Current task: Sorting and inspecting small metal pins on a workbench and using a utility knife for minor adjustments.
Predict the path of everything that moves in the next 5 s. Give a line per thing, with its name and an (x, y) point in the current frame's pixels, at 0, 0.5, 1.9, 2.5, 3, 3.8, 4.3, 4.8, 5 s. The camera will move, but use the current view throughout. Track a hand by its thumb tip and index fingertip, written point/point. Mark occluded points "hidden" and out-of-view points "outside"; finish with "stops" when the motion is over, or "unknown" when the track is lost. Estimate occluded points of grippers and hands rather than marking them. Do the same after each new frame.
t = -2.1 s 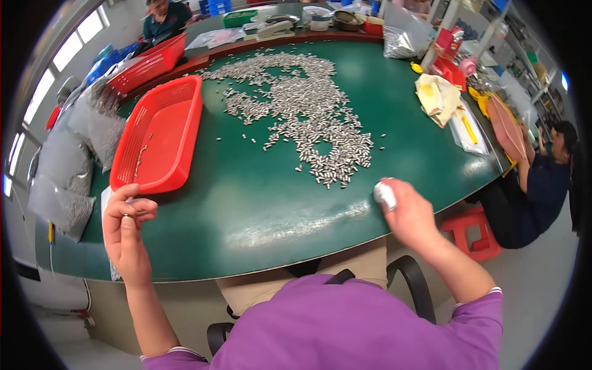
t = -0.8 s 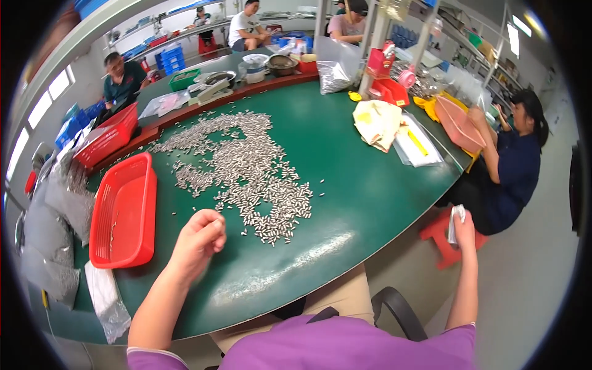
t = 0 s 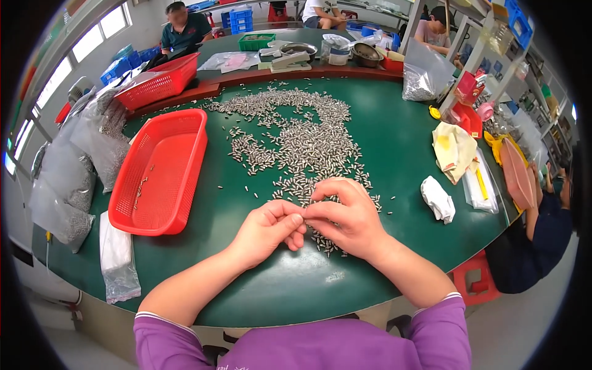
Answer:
left hand: (295, 214)/(302, 216) (299, 221)/(304, 227) (292, 215)/(298, 208) (295, 217)/(303, 215) (302, 221)/(308, 224) stops
right hand: (312, 222)/(310, 213) (316, 225)/(316, 216) (325, 217)/(324, 209) (328, 210)/(330, 205) (318, 216)/(318, 211) (341, 192)/(335, 180) (337, 199)/(337, 191) (331, 198)/(331, 192) (325, 207)/(324, 201)

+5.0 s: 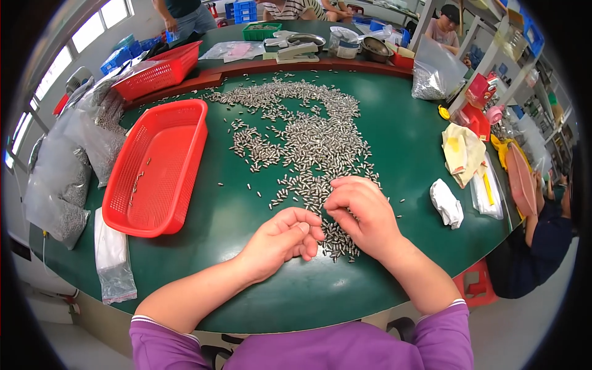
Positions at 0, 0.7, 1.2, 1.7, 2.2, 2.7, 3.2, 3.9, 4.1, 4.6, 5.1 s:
small handful of metal pins: (308, 226) (304, 222) (306, 222) (306, 220) (306, 229) (307, 224) (296, 222) (313, 228) (308, 230) (309, 228) (295, 220)
left hand: (307, 224)/(318, 221) (299, 213)/(309, 219) (300, 216)/(311, 222) (300, 214)/(311, 217) (313, 228)/(315, 228) (306, 224)/(314, 225) (303, 226)/(305, 217) (311, 228)/(314, 226) (312, 229)/(316, 228) (311, 227)/(317, 226) (303, 223)/(305, 214)
right hand: (334, 209)/(335, 203) (327, 230)/(312, 224) (330, 229)/(317, 223) (329, 221)/(324, 209) (324, 233)/(315, 220) (350, 198)/(346, 185) (352, 220)/(352, 214) (322, 227)/(321, 221) (322, 228)/(318, 221) (358, 189)/(357, 182) (344, 218)/(346, 213)

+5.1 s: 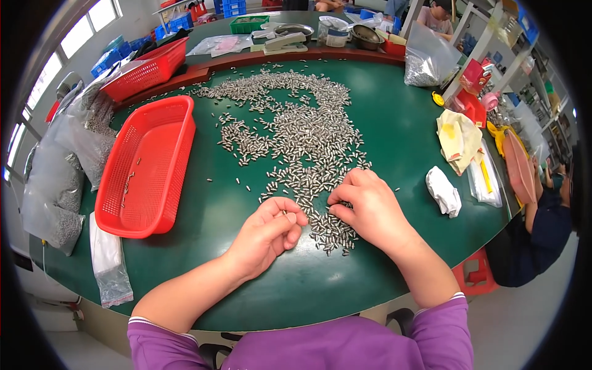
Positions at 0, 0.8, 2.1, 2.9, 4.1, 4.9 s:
small handful of metal pins: (286, 214) (289, 215) (300, 222) (300, 222) (289, 216) (301, 225)
left hand: (294, 216)/(296, 206) (295, 217)/(300, 209) (302, 222)/(309, 222) (303, 221)/(308, 220) (296, 219)/(298, 211) (300, 220)/(309, 223)
right hand: (337, 210)/(339, 204) (330, 209)/(328, 202) (333, 198)/(329, 190) (314, 223)/(310, 215) (326, 206)/(323, 198) (334, 190)/(324, 181)

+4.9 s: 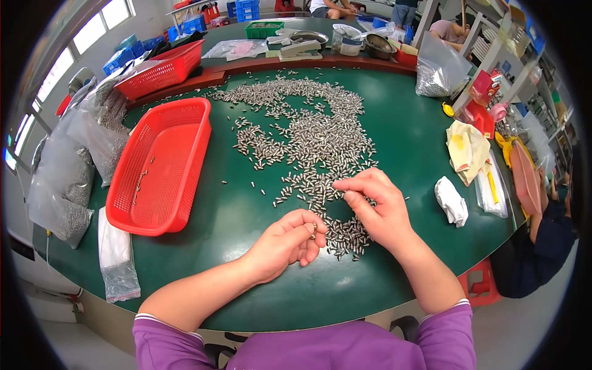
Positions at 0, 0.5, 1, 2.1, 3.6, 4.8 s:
small handful of metal pins: (314, 229) (305, 224) (303, 223) (317, 224) (309, 222) (307, 230)
left hand: (312, 225)/(321, 227) (314, 228)/(315, 221) (312, 226)/(315, 220) (317, 226)/(320, 226) (312, 223)/(318, 219) (300, 211)/(320, 219)
right hand: (346, 197)/(338, 187) (345, 202)/(344, 196) (337, 209)/(337, 203) (327, 225)/(316, 201) (331, 217)/(330, 212) (343, 204)/(344, 199)

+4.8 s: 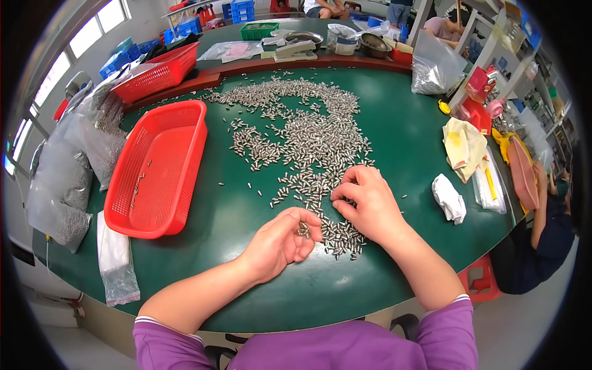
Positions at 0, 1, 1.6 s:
left hand: (297, 211)/(316, 219) (309, 221)/(318, 225) (298, 214)/(315, 219)
right hand: (339, 204)/(340, 199) (334, 206)/(327, 196) (341, 196)/(338, 190)

